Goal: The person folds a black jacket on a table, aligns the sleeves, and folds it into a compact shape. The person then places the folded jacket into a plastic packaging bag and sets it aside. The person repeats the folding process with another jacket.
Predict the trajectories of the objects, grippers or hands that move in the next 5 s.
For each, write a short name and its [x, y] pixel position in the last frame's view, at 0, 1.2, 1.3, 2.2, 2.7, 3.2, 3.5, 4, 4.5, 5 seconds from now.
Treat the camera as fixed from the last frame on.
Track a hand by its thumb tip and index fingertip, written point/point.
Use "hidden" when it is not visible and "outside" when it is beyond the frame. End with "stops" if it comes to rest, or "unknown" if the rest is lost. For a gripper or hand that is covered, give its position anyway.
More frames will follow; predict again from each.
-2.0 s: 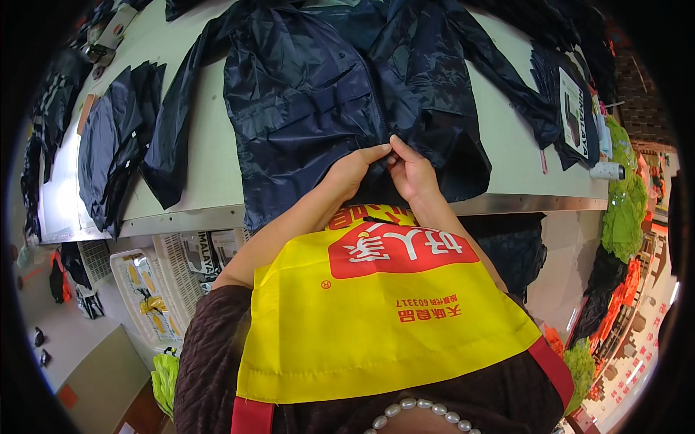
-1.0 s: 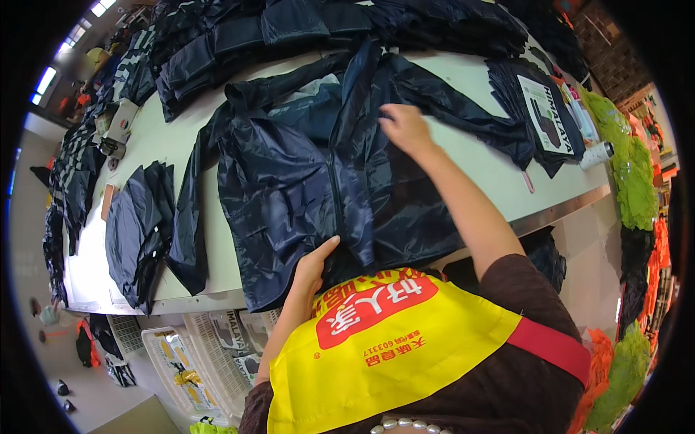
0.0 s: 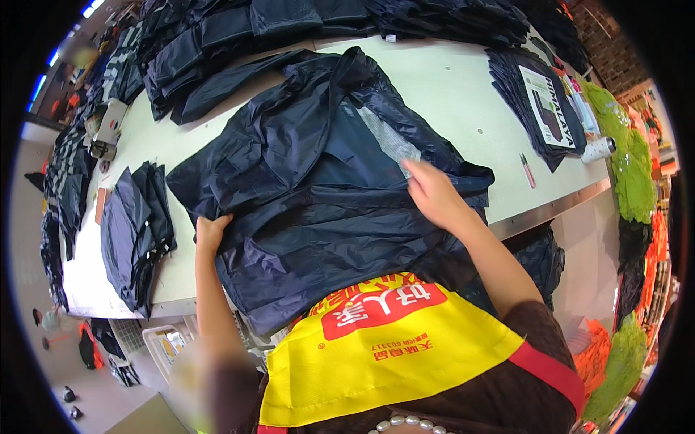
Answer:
dark navy rain jacket: [326, 195] [342, 180] [342, 181] [311, 194] [323, 198] [325, 198] [320, 191] [319, 182] [318, 173] [305, 182]
left hand: [229, 218]/[223, 206] [212, 230]/[205, 234] [214, 230]/[208, 234] [227, 231]/[226, 213] [223, 233]/[223, 216] [221, 232]/[219, 226] [215, 226]/[204, 220] [352, 182]/[352, 157] [340, 149]/[337, 148] [350, 148]/[344, 146]
right hand: [412, 179]/[407, 162] [472, 103]/[474, 106] [471, 106]/[475, 106] [279, 213]/[298, 207] [285, 215]/[296, 208] [315, 190]/[319, 186] [436, 126]/[444, 126] [426, 148]/[415, 137] [412, 125]/[411, 121] [423, 125]/[426, 123]

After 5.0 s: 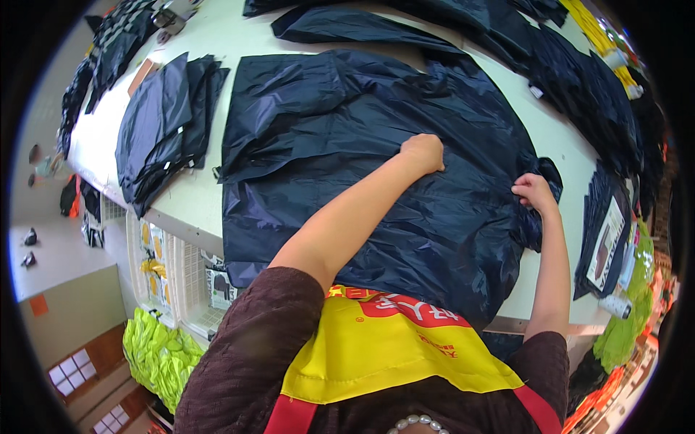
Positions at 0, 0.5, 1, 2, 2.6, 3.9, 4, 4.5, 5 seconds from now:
dark navy rain jacket: [375, 168] [377, 163] [365, 157] [347, 170] [332, 165] [330, 166] [331, 165] [344, 165] [388, 174]
left hand: [439, 167]/[434, 160] [445, 169]/[434, 152] [429, 166]/[432, 153] [248, 145]/[246, 140] [242, 154]/[246, 150] [238, 167]/[236, 166] [240, 161]/[238, 159] [240, 163]/[236, 159] [232, 156]/[224, 149]
right hand: [514, 189]/[518, 189] [516, 186]/[522, 186] [444, 164]/[444, 156] [387, 156]/[389, 137] [355, 159]/[358, 155] [353, 158]/[359, 156] [354, 158]/[360, 156] [349, 161]/[355, 155] [440, 211]/[449, 202]

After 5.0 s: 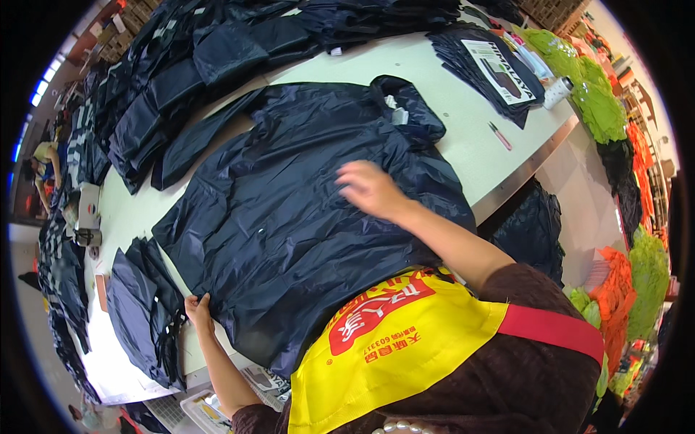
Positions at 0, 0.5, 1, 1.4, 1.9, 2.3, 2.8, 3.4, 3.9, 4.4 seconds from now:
dark navy rain jacket: [315, 212] [285, 224] [327, 243] [247, 342] [317, 216] [339, 159] [309, 199] [313, 181] [311, 175] [320, 168]
left hand: [207, 296]/[198, 296] [398, 252]/[388, 241] [330, 370]/[312, 341] unknown
right hand: [346, 194]/[344, 182] [392, 232]/[383, 226] [355, 140]/[336, 116] [339, 184]/[333, 177] [472, 187]/[449, 199] [459, 177]/[477, 156] [437, 155]/[436, 126] [396, 83]/[390, 65] [326, 32]/[325, 20] [412, 110]/[423, 89]

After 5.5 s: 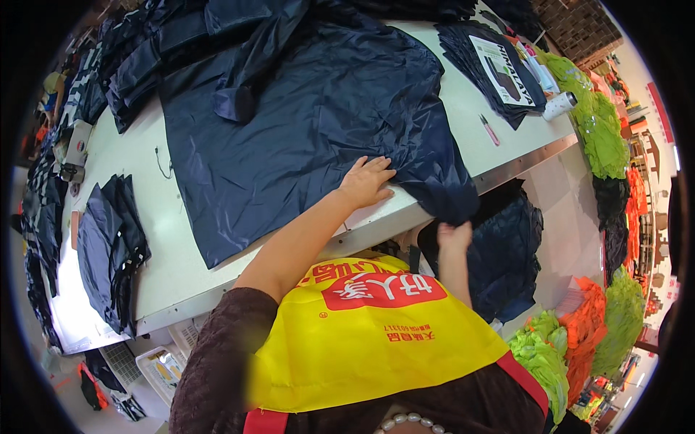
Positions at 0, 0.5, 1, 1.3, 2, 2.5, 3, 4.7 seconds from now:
dark navy rain jacket: [309, 119] [293, 131] [277, 147] [288, 151] [286, 156] [277, 149] [282, 147] [295, 140]
left hand: [390, 195]/[394, 171] [309, 224]/[301, 202] [200, 171]/[198, 181] [177, 257]/[176, 242] [219, 213]/[208, 215] [211, 249]/[187, 231] [211, 280]/[206, 260] [162, 94]/[165, 97]
right hand: [466, 212]/[462, 204] [379, 176]/[379, 147] [376, 215]/[370, 184] [377, 227]/[366, 197] [404, 143]/[405, 138] [379, 197]/[371, 163] [397, 180]/[377, 172] [405, 52]/[401, 44]

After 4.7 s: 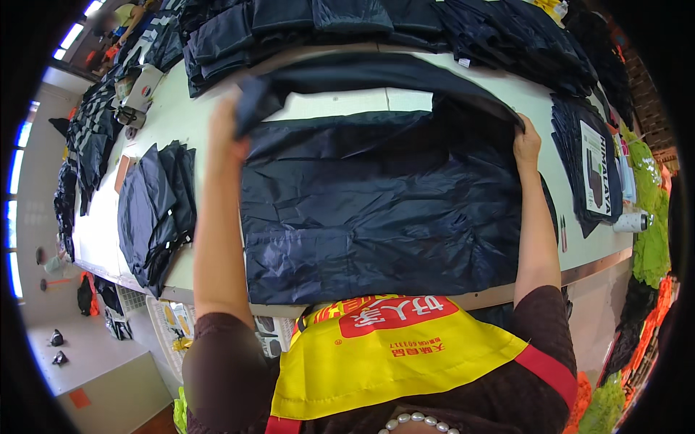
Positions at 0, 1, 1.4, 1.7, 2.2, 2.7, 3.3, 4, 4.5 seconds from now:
dark navy rain jacket: [380, 195] [360, 197] [367, 188] [381, 182] [372, 187] [374, 228] [375, 228] [420, 214] [413, 224]
left hand: [239, 97]/[242, 99] [220, 131]/[229, 130] [245, 123]/[245, 123] [266, 119]/[256, 117] [255, 127]/[254, 114] [252, 251]/[255, 243] [254, 219]/[248, 218] [329, 209]/[323, 186] [364, 227]/[354, 216]
right hand: [514, 122]/[514, 111] [422, 94]/[432, 103] [428, 150]/[441, 116] [435, 141]/[445, 112] [477, 122]/[475, 108] [464, 241]/[454, 222] [326, 247]/[327, 213] [320, 269]/[312, 242] [385, 64]/[384, 49]

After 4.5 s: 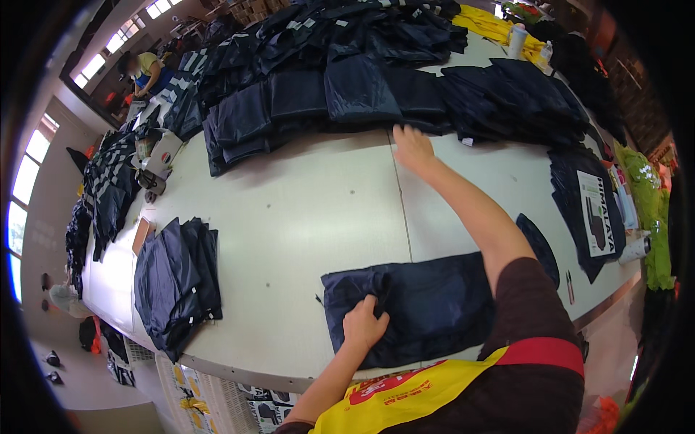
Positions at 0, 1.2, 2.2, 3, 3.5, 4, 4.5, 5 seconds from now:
dark navy rain jacket: [429, 307] [433, 307] [485, 299] [481, 297] [410, 300] [382, 315] [388, 314] [369, 320]
folded dark navy rain pants: [362, 89] [364, 238] [407, 337] [419, 332] hidden hidden hidden hidden
left hand: [384, 312]/[375, 303] [403, 314]/[386, 296] [413, 343]/[411, 312] [417, 335]/[417, 299] [430, 352]/[429, 332] [317, 328]/[304, 303] [315, 324]/[323, 308] [338, 358]/[354, 336]
right hand: [399, 153]/[397, 138] [408, 220]/[405, 210] [446, 296]/[449, 289] [556, 231]/[544, 227] [364, 359]/[354, 331] [429, 359]/[419, 359] [445, 350]/[439, 350] [432, 353]/[419, 332]

